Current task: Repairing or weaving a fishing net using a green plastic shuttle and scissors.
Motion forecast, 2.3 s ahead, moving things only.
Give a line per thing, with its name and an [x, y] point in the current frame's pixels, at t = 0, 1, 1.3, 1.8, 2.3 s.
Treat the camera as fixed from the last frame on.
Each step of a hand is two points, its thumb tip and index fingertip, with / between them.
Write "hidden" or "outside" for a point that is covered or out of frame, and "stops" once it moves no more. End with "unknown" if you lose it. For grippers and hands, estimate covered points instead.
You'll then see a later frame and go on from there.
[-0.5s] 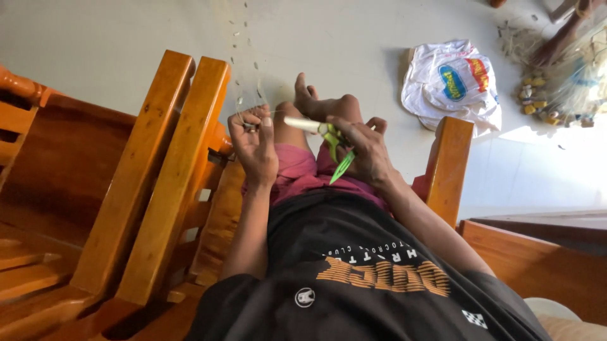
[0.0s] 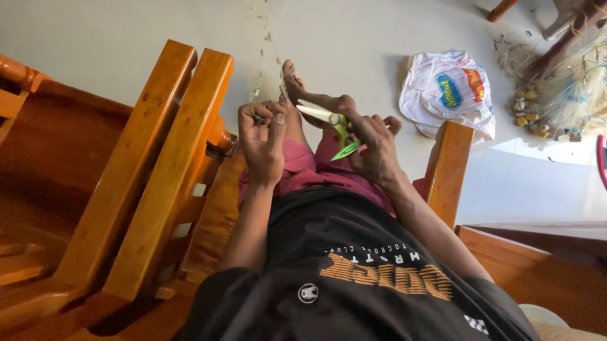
green-handled scissors: [335, 119] [334, 122] [333, 125] [335, 120] [380, 55]
green plastic net shuttle: [347, 151] [350, 148] [348, 150] [354, 151] [400, 85]
clear fishing net with small weights: [267, 91] [273, 95] [276, 98] [274, 99] [329, 77]
left hand: [283, 112]/[272, 119] [290, 126]/[278, 128] [296, 126]/[285, 130] [296, 128]/[286, 130] [313, 84]/[334, 109]
right hand: [350, 139]/[342, 111] [342, 134]/[335, 110] [338, 136]/[333, 112] [343, 133]/[337, 105] [366, 82]/[363, 67]

